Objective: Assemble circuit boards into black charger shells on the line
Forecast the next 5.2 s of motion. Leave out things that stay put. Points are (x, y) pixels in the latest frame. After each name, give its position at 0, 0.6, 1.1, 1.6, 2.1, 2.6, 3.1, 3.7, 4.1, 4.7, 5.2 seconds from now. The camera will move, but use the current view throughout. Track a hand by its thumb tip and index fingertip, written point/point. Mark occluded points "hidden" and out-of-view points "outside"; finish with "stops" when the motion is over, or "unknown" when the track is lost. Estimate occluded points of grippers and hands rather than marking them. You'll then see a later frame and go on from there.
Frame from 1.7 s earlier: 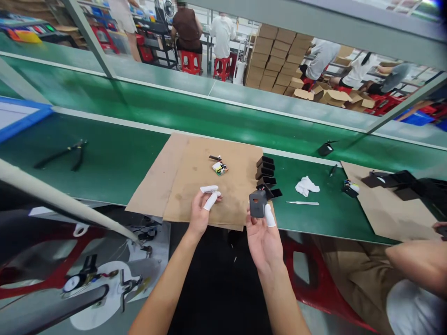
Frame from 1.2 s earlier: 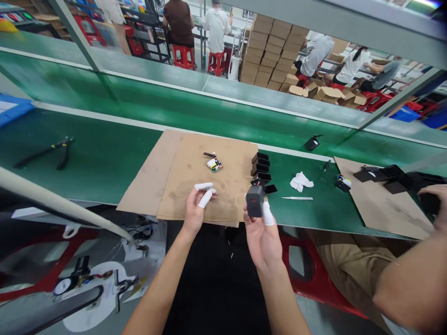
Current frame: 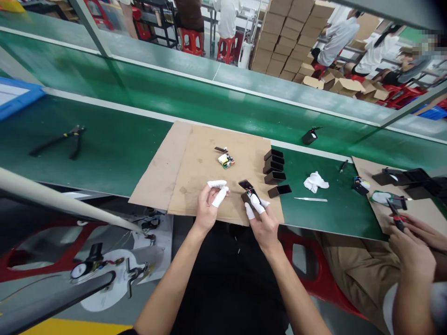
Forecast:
black charger shell with circuit board inside: (249, 197) (247, 199) (249, 199) (250, 199) (270, 205) (266, 201) (258, 196) (256, 200) (256, 199) (250, 194) (249, 193)
right hand: (251, 209)/(252, 198) (248, 211)/(248, 200) (250, 209)/(250, 198) (250, 208)/(254, 195) (280, 205)/(274, 195) (273, 203)/(268, 198) (256, 203)/(268, 190) (258, 210)/(263, 203) (257, 210)/(261, 200) (253, 205)/(253, 195) (252, 204)/(252, 195)

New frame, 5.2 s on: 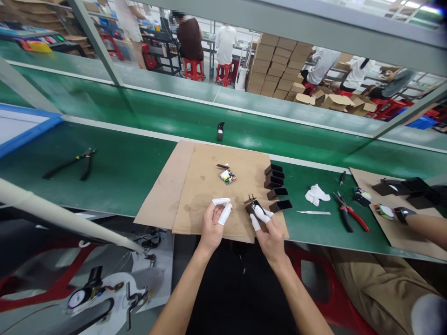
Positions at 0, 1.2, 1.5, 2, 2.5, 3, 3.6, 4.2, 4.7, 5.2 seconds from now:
black charger shell with circuit board inside: (253, 207) (270, 218) (267, 217) (267, 214) (256, 210) (256, 209) (251, 141) (236, 135) stops
circuit board with yellow transformer and black plug cap: (227, 175) (227, 175) (227, 175) (227, 175) (227, 175) (227, 175) (227, 175) (227, 175) (242, 184) (301, 250)
left hand: (230, 209)/(228, 204) (231, 208)/(229, 203) (232, 209)/(230, 203) (232, 209)/(230, 203) (231, 210)/(230, 204) (231, 210)/(230, 205) (226, 209)/(226, 204) (223, 207)/(225, 205) (227, 205)/(226, 202) (320, 269)/(304, 244)
right hand: (257, 219)/(256, 210) (281, 219)/(274, 211) (272, 222)/(268, 215) (269, 221)/(266, 209) (259, 218)/(267, 207) (258, 218)/(265, 206) (251, 146)/(253, 138) (233, 162)/(237, 157) (238, 192)/(239, 186) (306, 254)/(320, 241)

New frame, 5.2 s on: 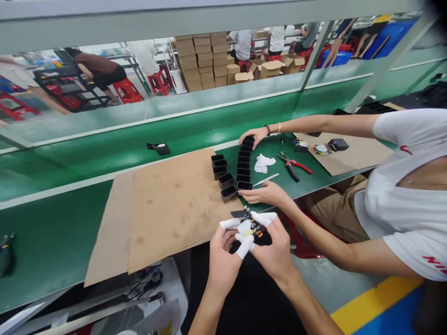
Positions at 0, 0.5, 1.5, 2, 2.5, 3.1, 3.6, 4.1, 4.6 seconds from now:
circuit board with yellow transformer and black plug cap: (249, 228) (223, 265) (197, 168) (201, 168) (185, 174) (173, 205) (191, 187) (207, 171) (173, 190)
bunch of empty black charger shells: (233, 173) (233, 173) (227, 176) (224, 178) (212, 181) (212, 181) (220, 182) (230, 179) (225, 180)
brown cardboard sheet: (180, 202) (180, 202) (180, 202) (180, 202) (180, 202) (180, 202) (180, 202) (180, 202) (172, 207)
left hand: (254, 241)/(241, 224) (227, 277)/(216, 264) (196, 165)/(195, 166) (198, 164)/(200, 166) (180, 171)/(182, 172) (163, 207)/(168, 204) unknown
right hand: (247, 232)/(251, 215) (227, 271)/(223, 249) unknown

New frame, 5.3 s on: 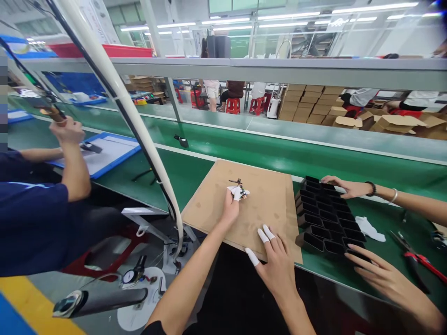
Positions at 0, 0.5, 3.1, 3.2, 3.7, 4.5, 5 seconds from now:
circuit board with yellow transformer and black plug cap: (240, 192) (223, 194) (284, 262) (287, 260) (285, 262) (298, 287) (302, 289)
brown cardboard sheet: (246, 207) (234, 200) (237, 194) stops
left hand: (239, 189)/(239, 190) (225, 191)/(222, 190) (282, 269)/(281, 258) (285, 258)/(286, 252) (286, 268)/(280, 250) (304, 306)/(299, 272) (310, 308)/(302, 268)
right hand: (250, 249)/(258, 231) (257, 239)/(269, 224) unknown

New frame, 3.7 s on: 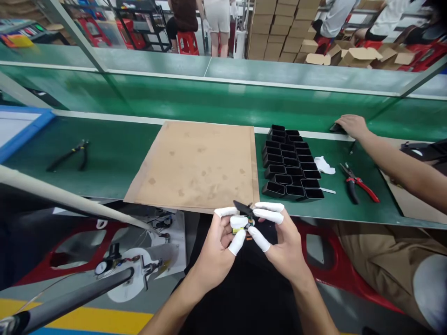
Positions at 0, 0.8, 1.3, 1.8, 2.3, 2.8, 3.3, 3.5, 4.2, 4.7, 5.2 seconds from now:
circuit board with yellow transformer and black plug cap: (243, 222) (255, 242) (259, 243) (256, 232) (252, 231) (254, 234) (257, 238) (258, 239) (263, 234) (259, 235) (264, 234)
left hand: (244, 229)/(240, 212) (260, 258)/(257, 228) (264, 259)/(259, 225) (252, 252)/(258, 248) (254, 247)/(253, 224) (257, 243)/(244, 222) (259, 257)/(248, 230) (259, 255)/(248, 230) (260, 256)/(252, 228) (256, 251)/(244, 227) (255, 255)/(250, 235)
right hand: (255, 231)/(255, 217) (262, 240)/(259, 233) (266, 242)/(262, 233) (263, 235)/(264, 232) (263, 234)/(265, 225) (274, 242)/(280, 233) (268, 243)/(272, 235) (268, 243)/(275, 236) (261, 242)/(264, 234) (263, 243)/(269, 233) (264, 242)/(277, 239)

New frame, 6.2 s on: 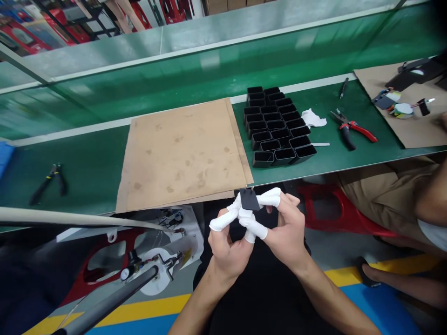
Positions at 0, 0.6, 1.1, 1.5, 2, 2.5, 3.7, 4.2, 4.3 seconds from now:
circuit board with yellow transformer and black plug cap: (247, 210) (251, 203) (251, 199) (260, 200) (275, 200) (276, 200) (309, 194) (316, 197) (315, 197)
left hand: (250, 224)/(235, 214) (254, 218)/(245, 205) (257, 208)/(243, 197) (262, 214)/(256, 196) (273, 212)/(271, 196) (276, 214)/(270, 197) (266, 193)/(261, 180) (266, 173)/(253, 162) (265, 175)/(257, 167)
right hand: (246, 215)/(253, 206) (249, 209)/(256, 205) (261, 205)/(263, 190) (258, 210)/(262, 191) (267, 204)/(273, 194) (281, 201)/(273, 198) (291, 200)/(304, 182) (305, 203)/(314, 187) (305, 202)/(313, 187)

